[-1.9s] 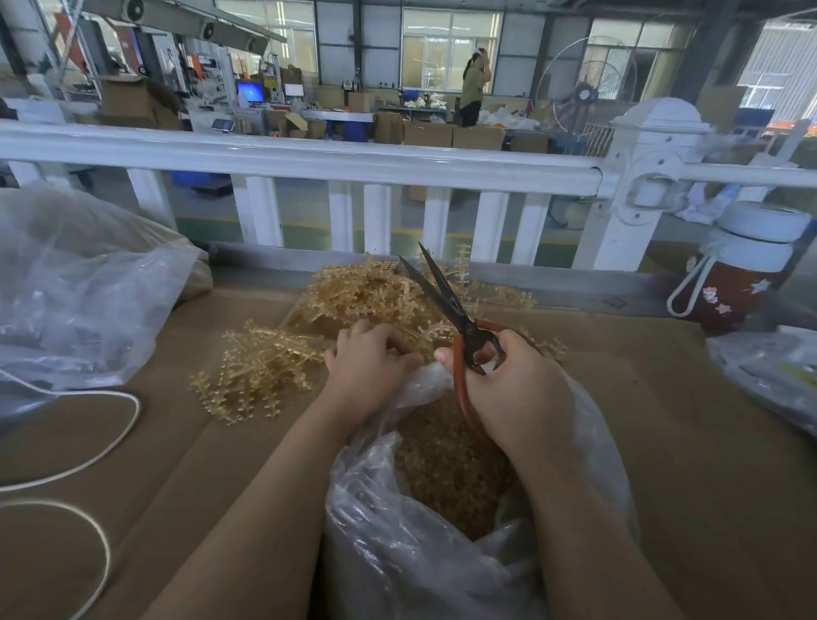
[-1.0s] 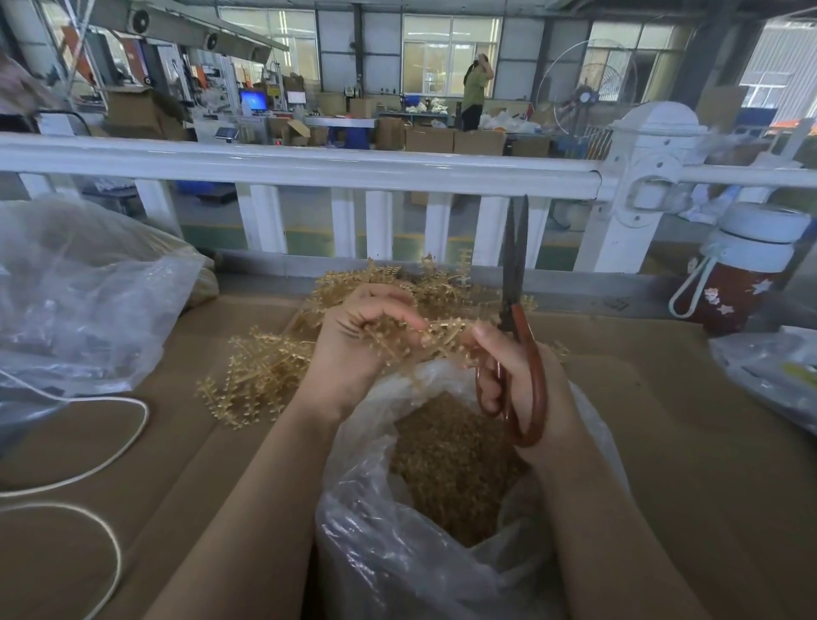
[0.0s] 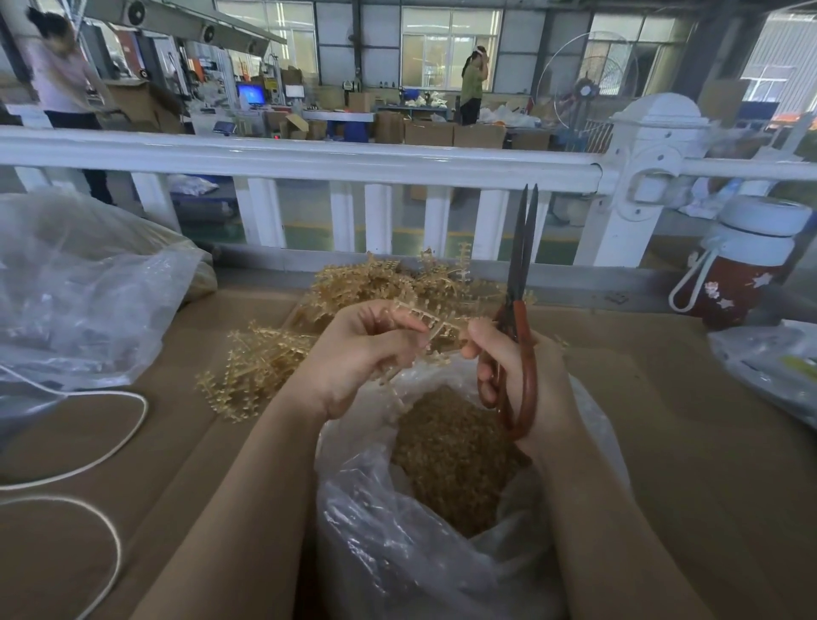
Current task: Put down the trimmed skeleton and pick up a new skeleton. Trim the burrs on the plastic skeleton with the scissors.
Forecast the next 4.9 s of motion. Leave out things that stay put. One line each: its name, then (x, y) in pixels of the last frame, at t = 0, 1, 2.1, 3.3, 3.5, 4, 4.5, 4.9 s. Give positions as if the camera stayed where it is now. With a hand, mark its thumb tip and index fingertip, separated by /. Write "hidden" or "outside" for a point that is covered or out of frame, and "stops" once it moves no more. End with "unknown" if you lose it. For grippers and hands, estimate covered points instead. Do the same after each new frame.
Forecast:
red-handled scissors: (513, 311) (492, 322) (457, 341) (445, 355) stops
golden plastic skeleton: (431, 330) (422, 337) (367, 330) stops
left hand: (428, 351)/(426, 336) (454, 347)/(445, 353) (407, 338)/(406, 330) (400, 341)/(391, 329) (400, 344)/(391, 331) (396, 347)/(387, 331) (393, 345)/(386, 331) (400, 349)/(395, 332)
right hand: (469, 322)/(460, 341) (441, 344)/(449, 349) (417, 377)/(450, 354) (417, 381)/(447, 367) (415, 379)/(446, 367) (416, 380)/(446, 365) (416, 380)/(447, 372) (417, 375)/(445, 357)

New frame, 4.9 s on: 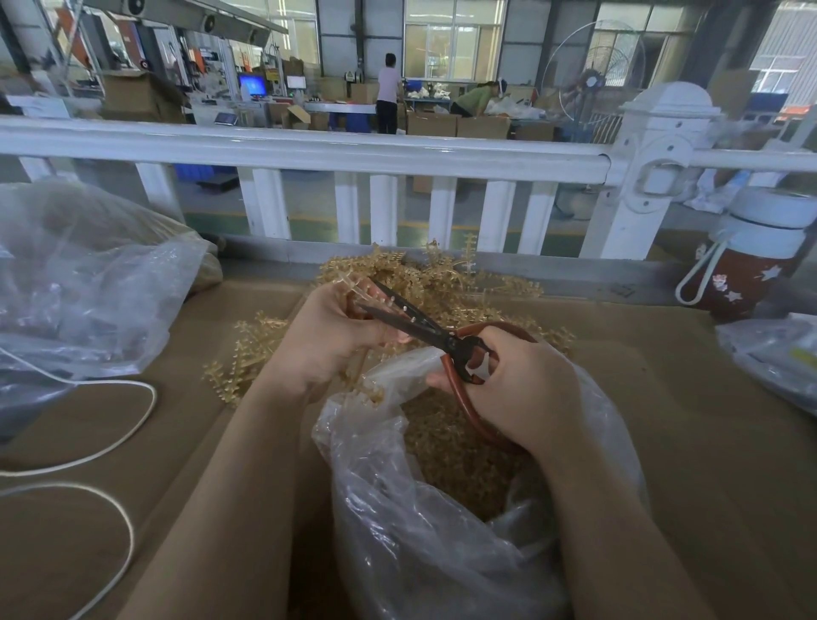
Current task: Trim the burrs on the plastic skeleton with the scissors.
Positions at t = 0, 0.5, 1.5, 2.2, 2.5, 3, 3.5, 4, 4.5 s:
red-handled scissors: (456, 346) (456, 349) (455, 347) (455, 344) (455, 346) (453, 346) (455, 346) (467, 327) (474, 317)
golden plastic skeleton: (371, 320) (372, 319) (372, 321) (376, 327) (376, 328) (380, 335) (381, 334) (411, 349) (409, 344)
left hand: (412, 338)/(407, 321) (406, 337)/(400, 322) (412, 344)/(410, 326) (408, 331)/(410, 323) (405, 333)/(407, 323) (411, 340)/(412, 328) (413, 338)/(416, 325) (444, 361)/(432, 366) (430, 326)/(428, 333)
right hand: (429, 364)/(456, 347) (425, 373)/(458, 367) (427, 367)/(452, 352) (426, 366)/(449, 348) (424, 368)/(449, 355) (426, 367)/(446, 346) (425, 366)/(449, 355) (440, 354)/(454, 357) (441, 346)/(463, 340)

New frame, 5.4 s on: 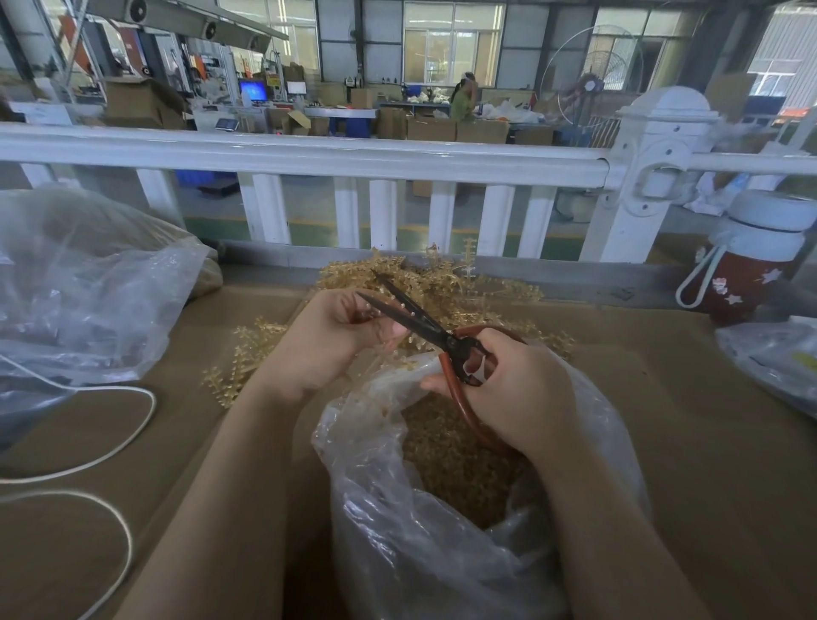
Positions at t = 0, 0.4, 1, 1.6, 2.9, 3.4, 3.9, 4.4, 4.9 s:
red-handled scissors: (454, 345) (454, 346) (455, 344) (454, 341) (453, 337) (455, 336) (468, 326) (490, 312) (521, 301)
golden plastic skeleton: (389, 345) (388, 346) (394, 353) (395, 349) (398, 347) (404, 346) (413, 342) (434, 324) (442, 312)
left hand: (410, 326)/(412, 325) (407, 330)/(411, 326) (408, 332)/(414, 331) (402, 323)/(411, 312) (395, 315)/(415, 306) (406, 316)/(423, 306) (399, 307)/(409, 316) (427, 304)/(405, 280) (450, 348)/(457, 350)
right hand: (426, 373)/(449, 348) (424, 373)/(448, 347) (426, 369)/(451, 350) (422, 365)/(452, 352) (421, 370)/(451, 350) (426, 366)/(462, 363) (432, 351)/(457, 358) (454, 341)/(457, 345) (476, 318)/(476, 329)

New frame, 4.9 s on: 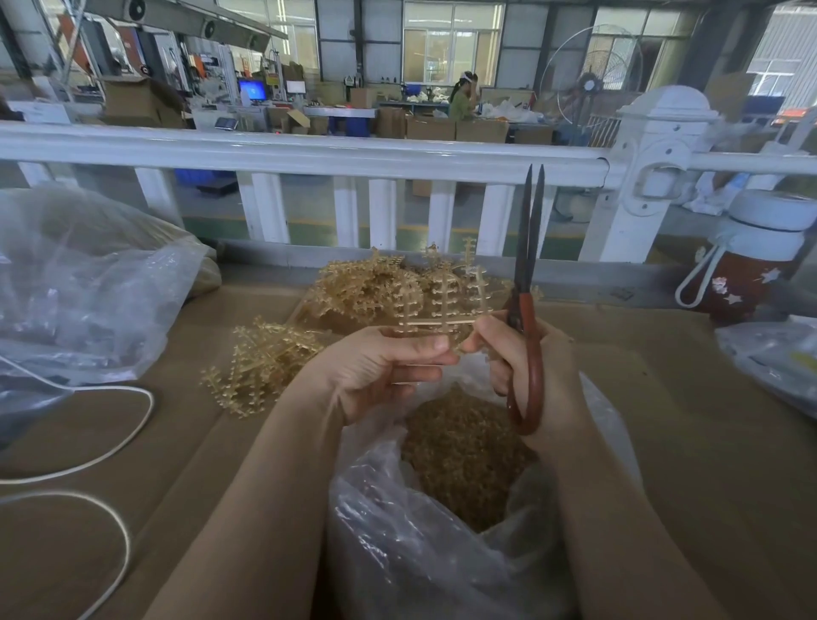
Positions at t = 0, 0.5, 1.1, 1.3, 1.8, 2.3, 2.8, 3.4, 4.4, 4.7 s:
red-handled scissors: (521, 300) (506, 304) (456, 330) (458, 331) (460, 328) (459, 328) (457, 330) (456, 331) (453, 334) (468, 318)
golden plastic skeleton: (442, 312) (404, 293) (372, 296) (373, 295) (373, 287) (375, 287) (373, 289) (370, 292) (376, 295) (399, 308)
left hand: (450, 348)/(457, 349) (423, 315)/(430, 313) (411, 310)/(416, 311) (416, 309)/(423, 309) (420, 308)/(431, 310) (425, 308)/(434, 307) (421, 308)/(427, 305) (412, 317)/(416, 310) (411, 315)/(415, 310) (440, 337)/(436, 328)
right hand: (476, 317)/(476, 329) (463, 319)/(479, 330) (423, 365)/(459, 348) (424, 365)/(465, 348) (428, 361)/(465, 348) (426, 359)/(465, 351) (424, 360)/(464, 352) (426, 363)/(468, 353) (424, 364)/(462, 364) (441, 339)/(452, 351)

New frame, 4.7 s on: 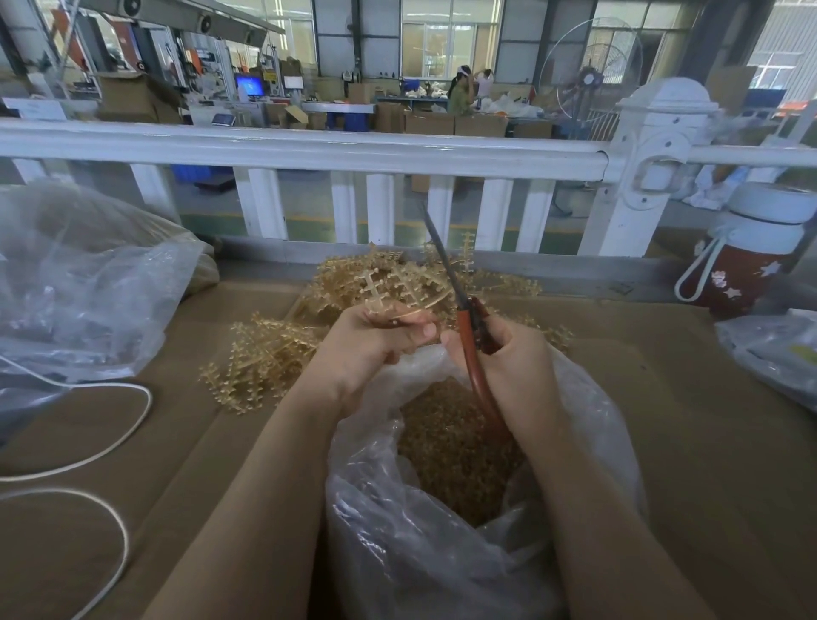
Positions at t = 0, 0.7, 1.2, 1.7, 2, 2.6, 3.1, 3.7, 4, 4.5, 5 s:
red-handled scissors: (466, 313) (469, 313) (459, 322) (454, 325) stops
golden plastic skeleton: (397, 303) (411, 308) (394, 294) (390, 291) (390, 291) (387, 288) (380, 290) (386, 295) (396, 308) (394, 309) (397, 316)
left hand: (438, 332)/(434, 323) (427, 310)/(432, 313) (409, 303)/(413, 308) (408, 305)/(415, 311) (413, 303)/(415, 309) (410, 303)/(409, 305) (395, 290)/(409, 286) (410, 297)/(422, 298) (401, 296)/(410, 294) (397, 297)/(402, 295) (404, 303)/(415, 295)
right hand: (439, 334)/(450, 346) (440, 333)/(455, 338) (422, 354)/(465, 340) (426, 357)/(464, 344) (425, 358)/(467, 351) (426, 355)/(474, 363) (423, 359)/(466, 363) (425, 353)/(460, 351) (422, 356)/(461, 357) (423, 359)/(453, 348) (423, 359)/(454, 354)

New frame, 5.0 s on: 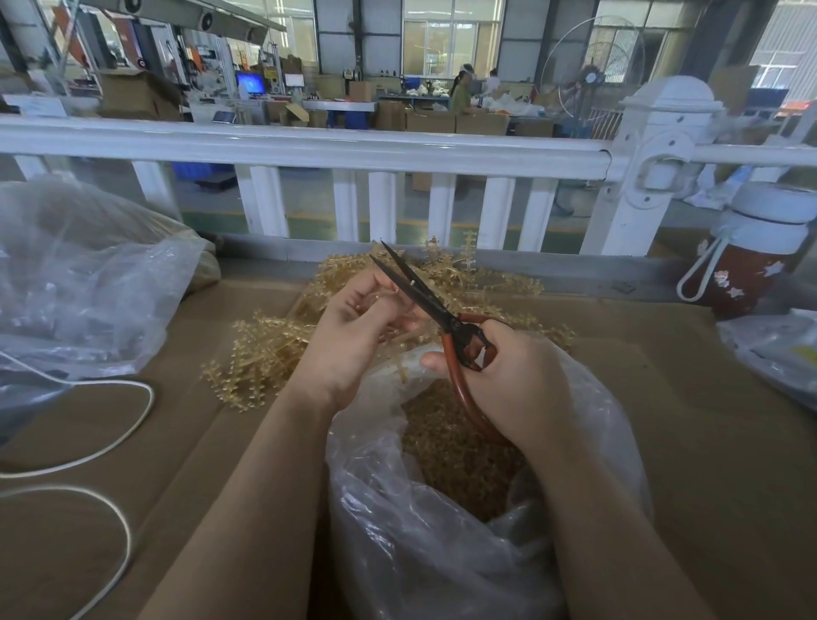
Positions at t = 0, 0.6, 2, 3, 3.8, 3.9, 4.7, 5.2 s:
red-handled scissors: (454, 326) (452, 325) (512, 299) (459, 327) stops
golden plastic skeleton: (400, 314) (401, 315) (444, 302) (394, 292) (394, 289) (393, 288) (393, 302) (394, 302)
left hand: (407, 301)/(418, 293) (404, 302)/(413, 296) (435, 352)/(447, 339) (407, 307)/(408, 292) (406, 304)/(400, 290) (405, 304)/(399, 288) (408, 316)/(410, 311) (404, 311)/(410, 310)
right hand: (425, 357)/(456, 352) (424, 357)/(454, 348) (478, 313)/(476, 335) (422, 355)/(455, 339) (425, 357)/(462, 353) (424, 358)/(461, 354) (426, 362)/(462, 344) (427, 354)/(471, 354)

